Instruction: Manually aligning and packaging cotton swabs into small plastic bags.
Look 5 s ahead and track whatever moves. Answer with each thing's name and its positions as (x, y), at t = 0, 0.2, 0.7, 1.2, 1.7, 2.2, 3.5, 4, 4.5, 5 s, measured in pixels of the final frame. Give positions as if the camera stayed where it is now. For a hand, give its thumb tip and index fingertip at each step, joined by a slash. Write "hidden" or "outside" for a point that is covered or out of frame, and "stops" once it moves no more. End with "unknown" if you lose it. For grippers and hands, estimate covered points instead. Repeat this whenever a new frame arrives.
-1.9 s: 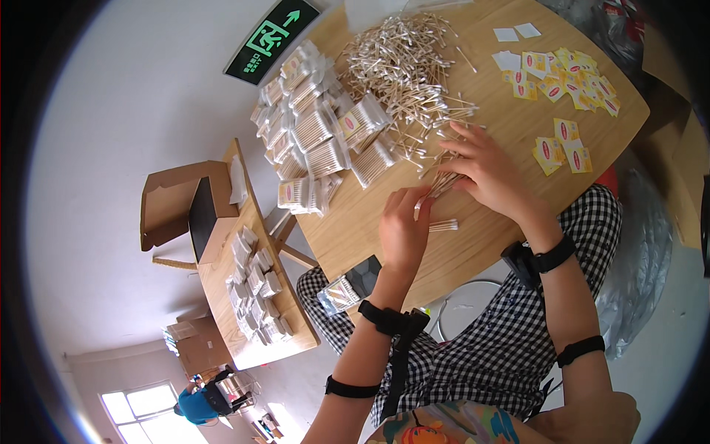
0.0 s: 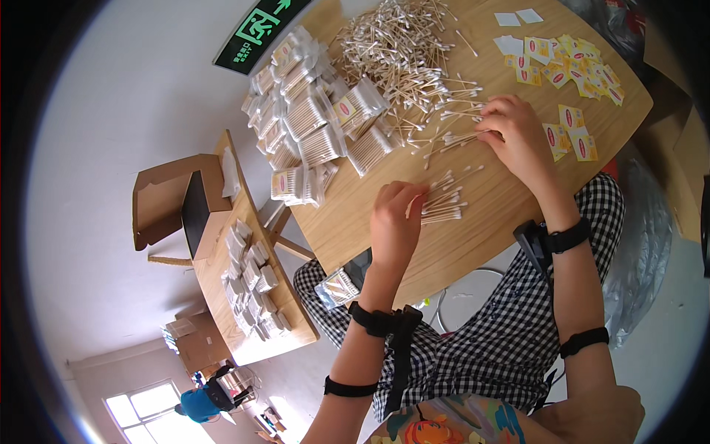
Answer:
bunch of cotton swabs: (442, 202) (444, 205) (453, 201) (424, 248) (425, 251) (423, 251) hidden (423, 249) (421, 254) (398, 256)
left hand: (420, 198)/(422, 189) (429, 211)/(421, 186) (486, 224)/(432, 179) (460, 270)/(403, 229) stops
right hand: (481, 136)/(481, 133) (474, 133)/(472, 121) (487, 160)/(481, 141) (459, 229)/(458, 227) (437, 241)/(439, 242) (440, 247)/(438, 246) (432, 215)/(421, 209) (433, 215)/(432, 216) (461, 189)/(460, 188) (440, 217)/(432, 211)

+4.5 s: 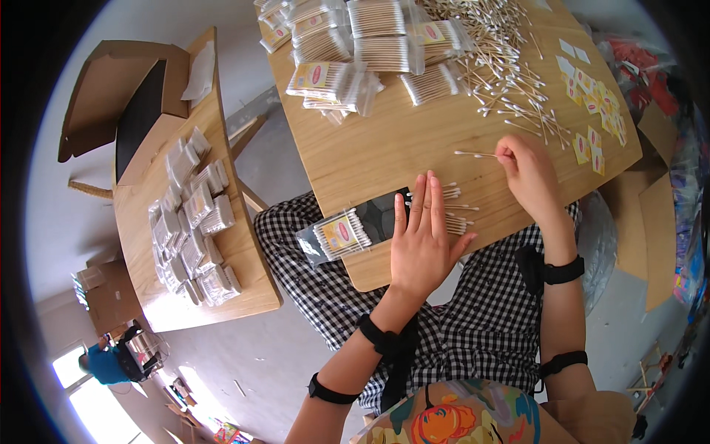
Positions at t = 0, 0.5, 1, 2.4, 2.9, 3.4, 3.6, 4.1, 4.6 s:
bunch of cotton swabs: (453, 211) (438, 207) (456, 184) (442, 193) (437, 186) (437, 187) (435, 187) (439, 187) (447, 194)
left hand: (473, 236)/(430, 178) (437, 227)/(372, 186) (486, 209)/(431, 153) (405, 191)/(390, 151) (481, 254)/(450, 197) (483, 256)/(455, 197) unknown
right hand: (501, 158)/(504, 157) (487, 177)/(481, 168) (500, 185)/(495, 173) (485, 175)/(478, 158) (465, 188)/(464, 183) (465, 183)/(465, 182) (466, 186)/(464, 183) (472, 177)/(473, 175) (473, 158)/(472, 154)

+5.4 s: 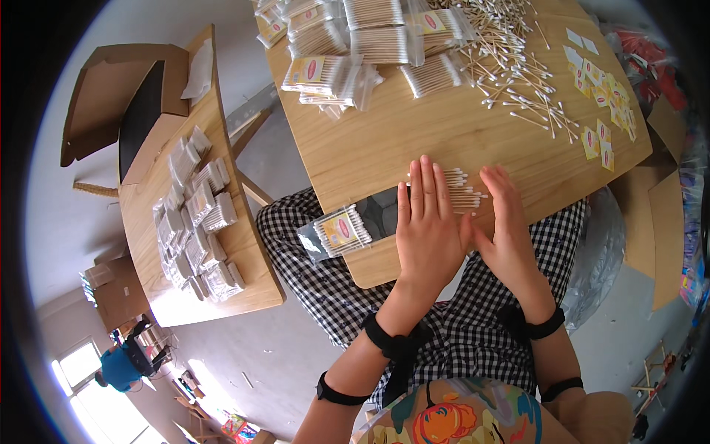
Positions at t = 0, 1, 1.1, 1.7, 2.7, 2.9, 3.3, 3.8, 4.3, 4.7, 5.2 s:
bunch of cotton swabs: (458, 192) (456, 184) (457, 185) (459, 184) (463, 186) (463, 186) (454, 184) (454, 184) (451, 185) (444, 179) (440, 183)
left hand: (467, 214)/(433, 168) (471, 215)/(435, 167) (472, 220)/(437, 170) (482, 225)/(438, 166) unknown
right hand: (474, 222)/(483, 172) (473, 201)/(471, 171) (473, 200)/(472, 172) (486, 192)/(485, 179) (482, 181)/(483, 179) (480, 180)/(482, 175) (495, 188)/(494, 175) (489, 148)/(484, 135) (513, 155)/(479, 133) (473, 173)/(469, 162) (462, 177)/(461, 169)

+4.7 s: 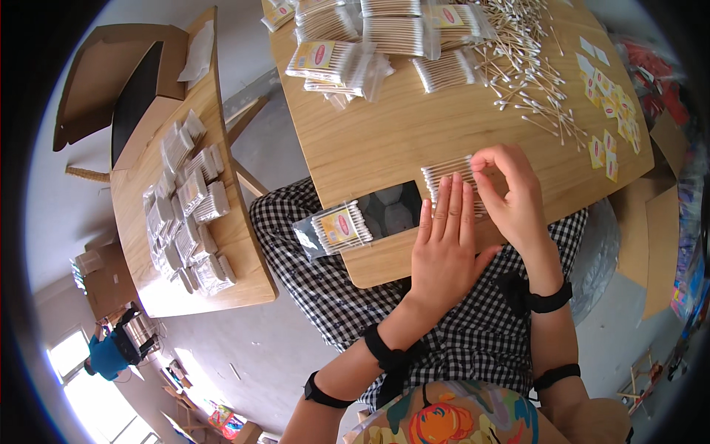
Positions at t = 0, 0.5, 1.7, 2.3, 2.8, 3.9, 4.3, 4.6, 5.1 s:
bunch of cotton swabs: (451, 178) (446, 182) (455, 184) (455, 184) (453, 184) (464, 188) stops
left hand: (497, 244)/(460, 182) (492, 253)/(463, 192) (419, 150)/(426, 141) (436, 144)/(434, 138) (397, 152)/(396, 130) (491, 229)/(446, 160) (489, 224)/(449, 160) (488, 222)/(449, 160) unknown
right hand: (481, 173)/(479, 162) (469, 177)/(469, 169) (615, 214)/(619, 204) (521, 175)/(525, 172) (473, 154)/(469, 147) (524, 168)/(514, 145) (499, 193)/(490, 203) (498, 192)/(489, 204) (500, 189)/(488, 195)

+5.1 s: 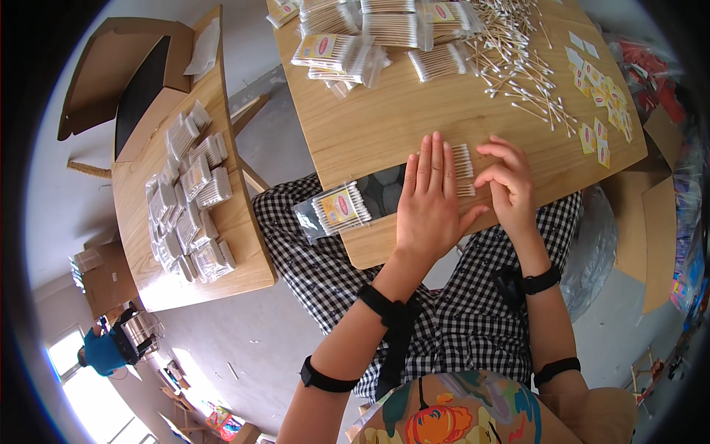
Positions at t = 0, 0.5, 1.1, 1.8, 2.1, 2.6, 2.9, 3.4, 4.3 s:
right hand: (493, 174)/(482, 180) (493, 169)/(481, 173) (492, 164)/(482, 166) (486, 161)/(478, 164) (486, 157)/(476, 156) (485, 157)/(477, 158) (492, 150)/(485, 147) (490, 155)/(489, 145) (478, 177)/(479, 172)

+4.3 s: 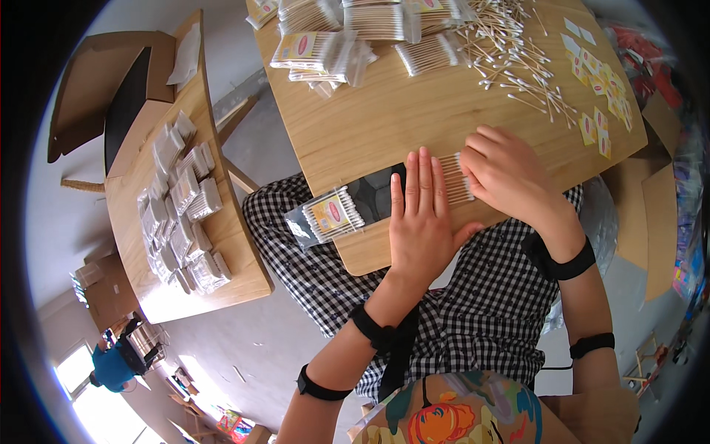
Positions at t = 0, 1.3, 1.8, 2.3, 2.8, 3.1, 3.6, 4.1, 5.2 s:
bunch of cotton swabs: (451, 179) (429, 188) (393, 195) (393, 193) (375, 199) (365, 203) (366, 202) (367, 202) hidden
small plastic swab bag with yellow label: (327, 216) (327, 216) (327, 216) (327, 216) (349, 208) stops
right hand: (474, 174)/(476, 168) (429, 147)/(427, 109) (387, 162)/(376, 124) (401, 153)/(375, 120) unknown

